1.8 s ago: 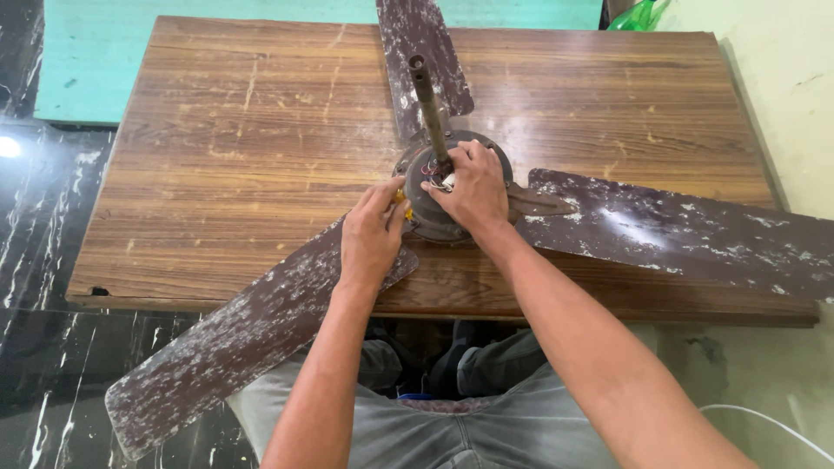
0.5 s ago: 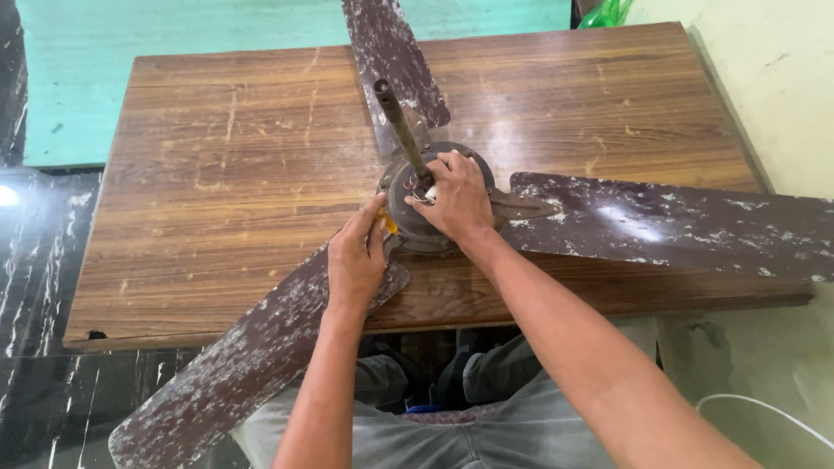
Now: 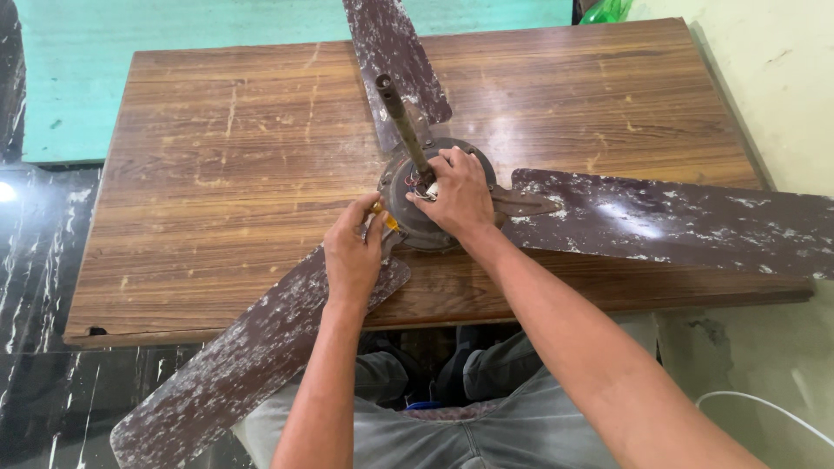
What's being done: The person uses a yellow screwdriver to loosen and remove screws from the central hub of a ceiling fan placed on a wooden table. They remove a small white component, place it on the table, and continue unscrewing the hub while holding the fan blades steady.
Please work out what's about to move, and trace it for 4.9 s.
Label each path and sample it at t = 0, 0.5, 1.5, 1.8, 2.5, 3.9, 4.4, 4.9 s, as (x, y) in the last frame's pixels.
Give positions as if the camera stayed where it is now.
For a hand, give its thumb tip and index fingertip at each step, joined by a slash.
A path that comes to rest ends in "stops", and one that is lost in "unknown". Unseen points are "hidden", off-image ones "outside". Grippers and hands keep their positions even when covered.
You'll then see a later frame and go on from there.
left hand: (381, 213)/(375, 193) (378, 217)/(377, 185) (388, 218)/(379, 200) (390, 214)/(386, 187) (392, 218)/(385, 195) (386, 219)/(374, 184) (384, 228)/(342, 188) (427, 336)/(394, 300)
right hand: (409, 199)/(429, 166) (409, 198)/(429, 166) (410, 200)/(429, 168) (410, 199)/(429, 168) (411, 201)/(431, 168) (417, 211)/(438, 150) (380, 216)/(377, 198) (380, 215)/(380, 200)

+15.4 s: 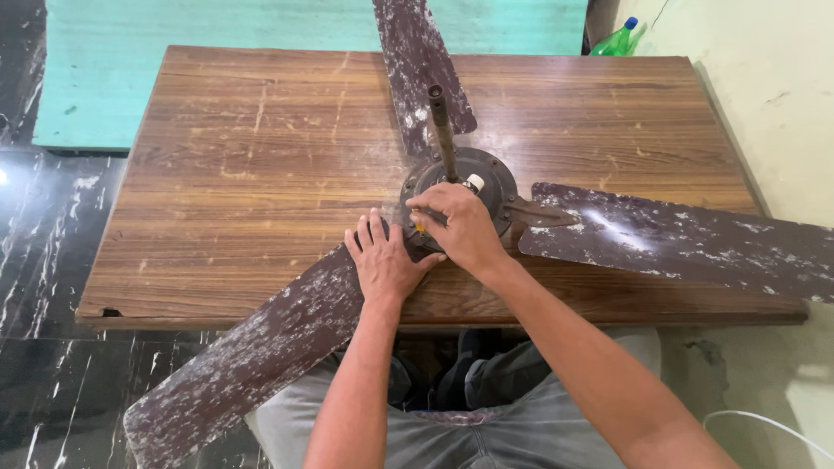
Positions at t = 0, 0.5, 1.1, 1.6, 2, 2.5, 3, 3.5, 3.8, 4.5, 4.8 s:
left hand: (442, 259)/(394, 226) (441, 260)/(393, 222) (441, 260)/(393, 225) (442, 259)/(393, 222) (440, 260)/(396, 223) (427, 253)/(402, 221) (416, 235)/(415, 217) stops
right hand: (414, 219)/(412, 204) (413, 218)/(411, 203) (414, 219)/(409, 205) (412, 220)/(410, 204) (418, 217)/(414, 202) (417, 218)/(412, 203) (411, 225)/(408, 211) (411, 232)/(408, 216) (413, 230)/(412, 222) (410, 227)/(407, 217) (410, 229)/(412, 213)

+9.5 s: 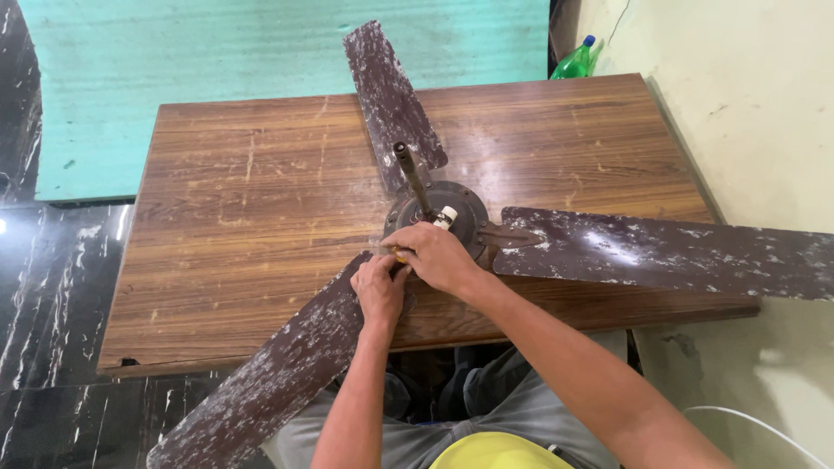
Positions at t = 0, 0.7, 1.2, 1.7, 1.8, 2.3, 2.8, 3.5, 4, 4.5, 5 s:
yellow screwdriver: (401, 257) (455, 296) (473, 304) (485, 300) stops
small metal screw: hidden (400, 265) (432, 261) (450, 224) (460, 210) (466, 202) (461, 208) (465, 211) stops
left hand: (408, 270)/(398, 260) (399, 270)/(397, 265) (430, 264)/(431, 255) (449, 227)/(449, 220) (455, 212)/(456, 204) (461, 206)/(465, 193) (458, 211)/(461, 201) (463, 216)/(463, 204) (460, 216)/(459, 210) stops
right hand: (400, 253)/(389, 243) (471, 304)/(472, 286) (489, 308)/(492, 295) (470, 242)/(472, 222) (468, 218)/(470, 199) (472, 210)/(470, 192) (469, 216)/(465, 203) (473, 216)/(466, 206) (472, 216)/(466, 206) (474, 213)/(462, 214) (475, 212)/(464, 221)

